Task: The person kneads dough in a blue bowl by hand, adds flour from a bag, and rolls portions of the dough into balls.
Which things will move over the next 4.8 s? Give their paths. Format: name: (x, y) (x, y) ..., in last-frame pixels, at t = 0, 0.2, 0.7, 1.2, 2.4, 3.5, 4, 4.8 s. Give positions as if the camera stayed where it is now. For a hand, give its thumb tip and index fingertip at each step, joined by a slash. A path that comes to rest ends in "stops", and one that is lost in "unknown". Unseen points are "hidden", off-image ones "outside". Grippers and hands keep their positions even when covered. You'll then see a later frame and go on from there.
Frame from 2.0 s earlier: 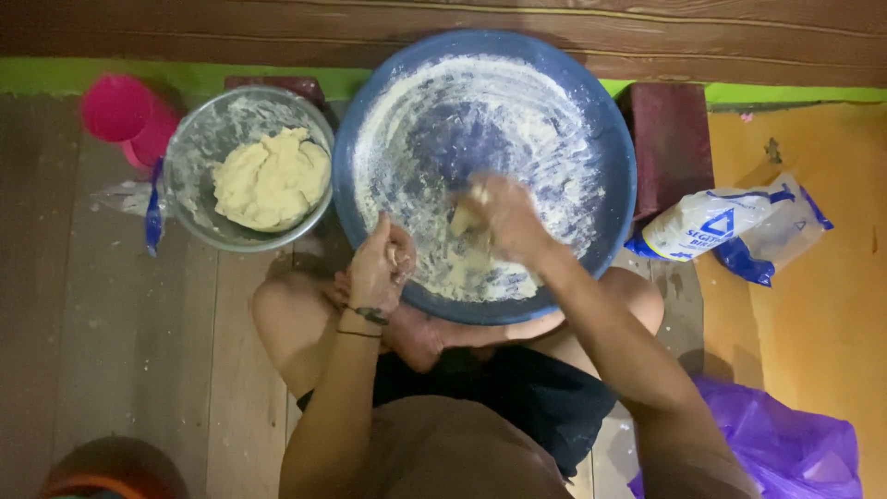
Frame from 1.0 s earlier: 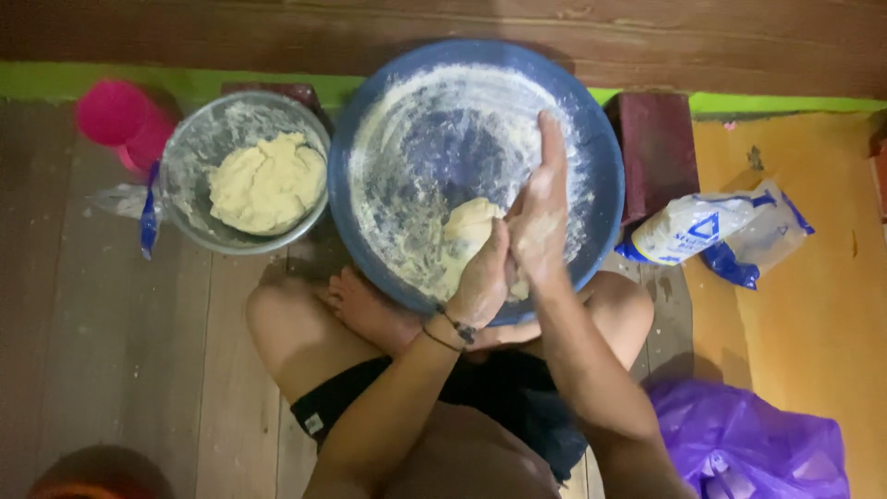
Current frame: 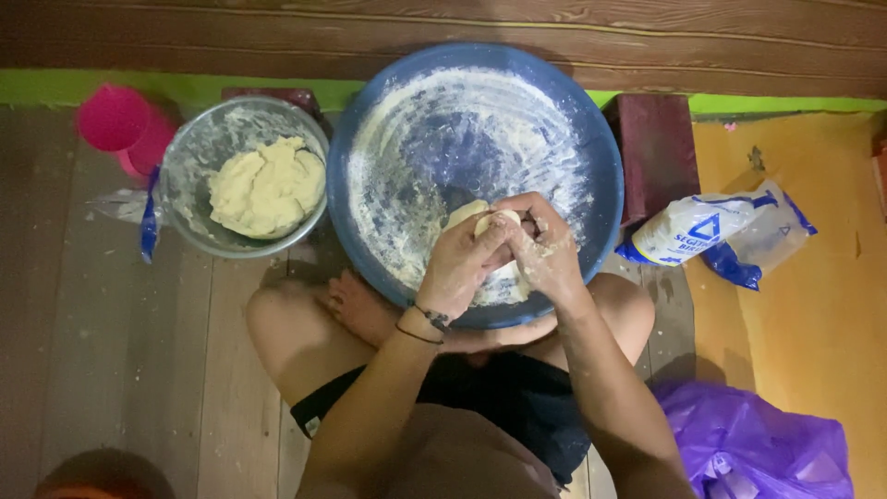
small dough ball: (496, 225) (487, 225) (497, 225) (506, 240) (501, 227) (490, 226) (508, 223) (511, 227)
left hand: (509, 218)/(514, 212) (495, 214)/(502, 221) (502, 232)/(504, 222) (507, 236)/(508, 228) (511, 239)/(505, 225) (497, 220)/(496, 223) (503, 238)/(493, 237) (503, 242)/(515, 246)
right hand: (503, 212)/(497, 194) (523, 209)/(498, 190) (501, 217)/(485, 210) (510, 205)/(486, 209) (490, 209)/(484, 203) (524, 231)/(500, 188) (503, 224)/(495, 210) (490, 216)/(486, 254)

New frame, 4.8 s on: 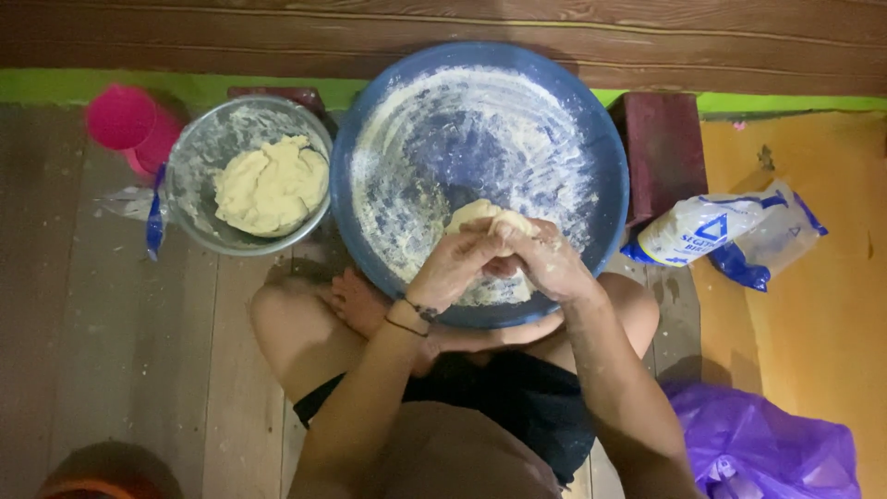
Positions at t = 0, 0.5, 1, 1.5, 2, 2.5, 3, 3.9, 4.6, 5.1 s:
small dough ball: (511, 225) (506, 217) (504, 216) (501, 220) (493, 225) (497, 245) (501, 230) (489, 235) (493, 229) (503, 246)
left hand: (504, 239)/(516, 243) (507, 240)/(516, 237) (506, 234)/(510, 232) (504, 228)/(504, 230) (502, 235)/(502, 237) (496, 236)/(505, 240) (511, 250)/(513, 240) (496, 237)/(503, 234) (505, 228)/(502, 228) (498, 236)/(514, 248)
right hand: (489, 214)/(486, 252) (486, 222)/(487, 244) (489, 204)/(470, 233) (471, 215)/(471, 239) (475, 222)/(473, 249) (491, 203)/(472, 225) (481, 207)/(468, 211) (506, 238)/(488, 193) (493, 223)/(479, 213) (500, 238)/(473, 220)

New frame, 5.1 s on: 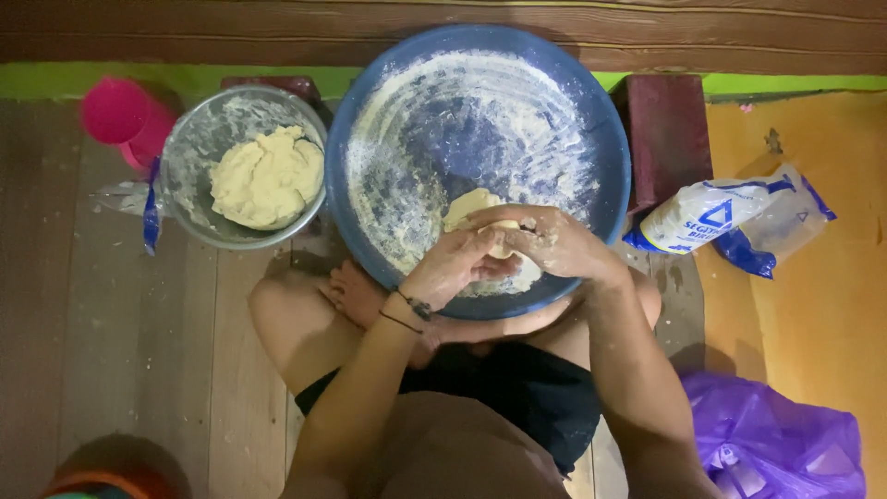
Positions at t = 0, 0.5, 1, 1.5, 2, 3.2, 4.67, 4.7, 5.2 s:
small dough ball: (500, 238) (494, 230) (491, 204) (501, 207) (487, 212) (471, 190) (497, 195) (496, 195) (483, 194)
left hand: (496, 228)/(513, 240) (492, 216)/(496, 230) (488, 212)/(495, 213) (493, 219)/(503, 224) (496, 222)/(500, 231) (478, 206)/(485, 211) (483, 202)/(508, 204) (485, 205)/(502, 198) (479, 198)/(468, 181)
right hand: (497, 230)/(470, 212) (490, 245)/(472, 198) (492, 207)/(475, 192) (482, 197)/(469, 220) (479, 194)/(461, 229) (448, 187)/(437, 202) (500, 203)/(504, 170) (501, 205)/(506, 169) (497, 197)/(506, 178)

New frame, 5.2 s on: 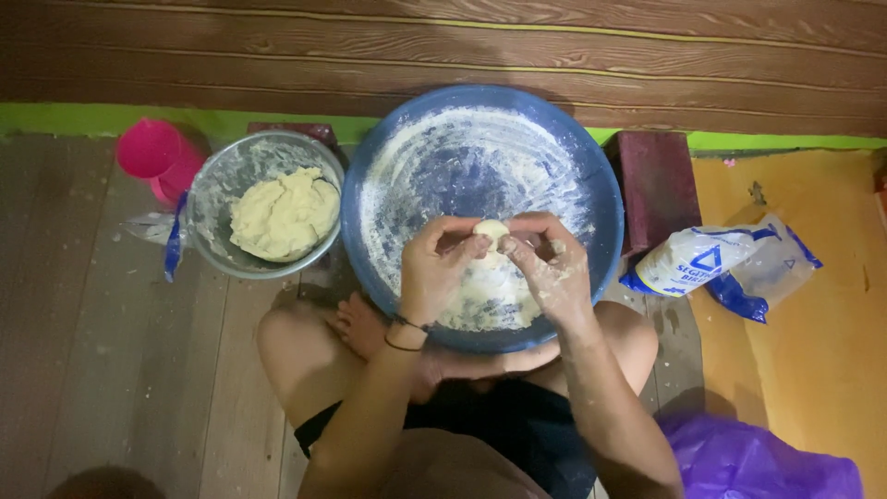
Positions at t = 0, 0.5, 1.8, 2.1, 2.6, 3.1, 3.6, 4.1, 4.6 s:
small dough ball: (491, 234) (507, 213) (499, 235) hidden hidden hidden hidden hidden hidden
left hand: (487, 238)/(477, 222) (496, 244)/(494, 220) (507, 254)/(495, 210) (478, 217)/(501, 211) (434, 202)/(452, 231) (459, 223)/(483, 235) (469, 268)/(480, 227) (435, 251)/(482, 237) (447, 210)/(463, 250)
right hand: (504, 237)/(511, 221) (516, 224)/(523, 219) (509, 233)/(519, 224) (480, 247)/(491, 224) (525, 238)/(557, 184) (475, 253)/(484, 186) (456, 245)/(469, 180) (470, 251)/(491, 190) (524, 215)/(543, 154)

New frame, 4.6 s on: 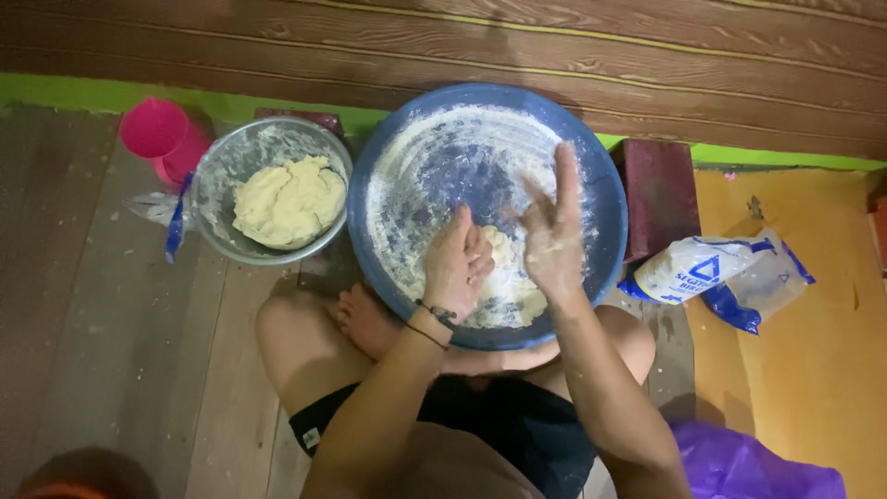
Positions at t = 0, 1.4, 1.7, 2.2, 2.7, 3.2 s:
small dough ball: hidden (508, 242) (491, 247) (499, 250) (506, 252) (514, 255)
left hand: (458, 204)/(472, 243) (491, 263)/(497, 247) (485, 223)/(500, 238) (507, 253)/(519, 220) (456, 224)/(514, 206) (513, 239)/(528, 224)
right hand: (539, 210)/(560, 151) (530, 214)/(555, 158) (581, 205)/(565, 157) (486, 298)/(477, 213) (500, 254)/(510, 182) (557, 209)/(570, 157)

